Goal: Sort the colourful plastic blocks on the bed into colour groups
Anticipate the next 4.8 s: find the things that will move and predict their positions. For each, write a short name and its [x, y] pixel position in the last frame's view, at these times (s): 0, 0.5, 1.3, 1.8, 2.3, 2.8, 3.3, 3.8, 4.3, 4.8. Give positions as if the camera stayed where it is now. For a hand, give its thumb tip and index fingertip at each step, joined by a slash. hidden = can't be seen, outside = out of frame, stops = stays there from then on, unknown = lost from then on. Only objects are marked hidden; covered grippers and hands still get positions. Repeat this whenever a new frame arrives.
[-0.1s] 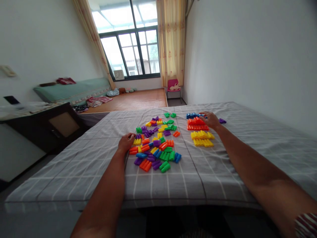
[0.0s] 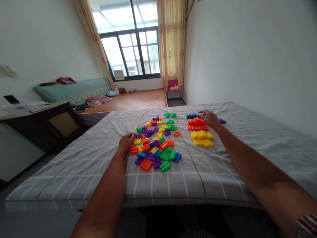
orange block: [170, 143] [170, 141] [193, 124] hidden hidden hidden hidden hidden hidden hidden
orange block: [163, 145] [163, 145] [163, 145] [163, 145] [167, 144] [176, 136] [188, 115] [192, 118] hidden hidden
green block: [169, 149] [169, 149] [169, 149] [169, 149] [174, 147] [179, 146] stops
right hand: [199, 116]/[197, 113] [172, 146]/[168, 142] [193, 128]/[191, 125] [185, 127]/[185, 127] [170, 144]/[167, 140] [175, 138]/[174, 135] [188, 117]/[185, 116] [192, 120]/[189, 119] [190, 119]/[185, 116] [149, 148]/[144, 146]

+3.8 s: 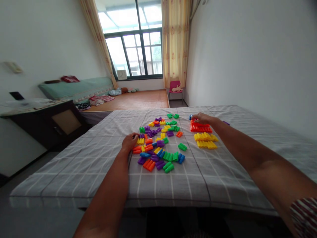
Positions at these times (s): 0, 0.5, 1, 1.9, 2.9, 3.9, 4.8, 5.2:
orange block: [149, 147] [149, 147] [149, 148] [200, 123] hidden hidden hidden hidden
orange block: [149, 141] [149, 141] [149, 141] [149, 141] [149, 141] [168, 128] [207, 120] [205, 121]
right hand: [195, 121]/[192, 120] [193, 120]/[188, 117] [152, 148]/[147, 146] [198, 124]/[200, 124] [149, 143]/[145, 138] [170, 132]/[168, 128] [208, 123]/[204, 120] [209, 121]/[203, 117]

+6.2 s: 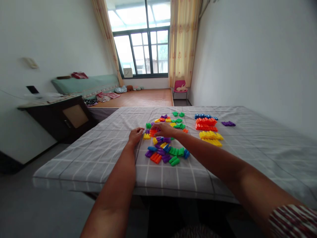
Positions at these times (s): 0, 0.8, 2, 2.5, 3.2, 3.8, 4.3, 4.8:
orange block: [153, 132] [207, 118] hidden hidden hidden hidden hidden hidden
orange block: [186, 131] [186, 131] hidden [206, 119] [206, 120] hidden hidden hidden
wide orange block: [156, 158] [156, 158] [156, 158] [156, 158] [156, 158] [154, 151] [212, 117] [209, 120]
right hand: [156, 136]/[152, 131] [205, 117]/[208, 117] unknown

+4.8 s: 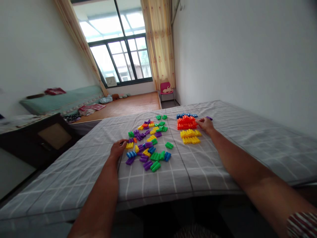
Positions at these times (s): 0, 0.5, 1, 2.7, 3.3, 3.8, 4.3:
purple block: hidden hidden hidden [154, 138] [155, 137] [201, 106] [213, 116]
left hand: [126, 142]/[129, 141] [129, 140]/[131, 139] [160, 158]/[163, 148] [128, 132]/[131, 133] [128, 138]/[131, 136] [128, 138]/[130, 137] [127, 138]/[128, 137]

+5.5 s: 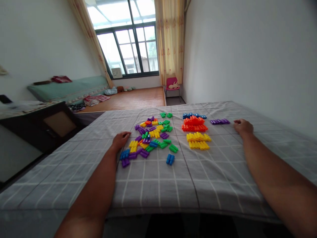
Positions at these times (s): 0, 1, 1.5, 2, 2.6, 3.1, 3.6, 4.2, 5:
purple block: [150, 129] [151, 133] [155, 134] [158, 134] [157, 134] [218, 108] [229, 119] [226, 122] [226, 122]
right hand: [235, 123]/[233, 123] [148, 136]/[146, 135] [153, 130]/[155, 131] [154, 143]/[154, 137] [155, 140]/[153, 135] [217, 106]/[219, 107] [231, 115]/[232, 118] [217, 124]/[221, 126] [201, 112]/[201, 114]

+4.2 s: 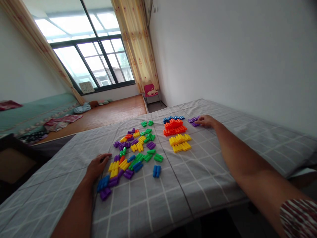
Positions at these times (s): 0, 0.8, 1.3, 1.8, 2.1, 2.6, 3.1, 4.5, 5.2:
purple block: [131, 132] [131, 132] [131, 132] [131, 137] [138, 142] [148, 143] [147, 147] [202, 123] [196, 129]
right hand: [195, 123]/[198, 124] [178, 116]/[179, 117] [138, 133]/[131, 129] [135, 140]/[131, 139] [141, 145]/[139, 142] [146, 141]/[149, 141] [152, 153]/[148, 148] [206, 123]/[203, 119] [133, 145]/[123, 148]

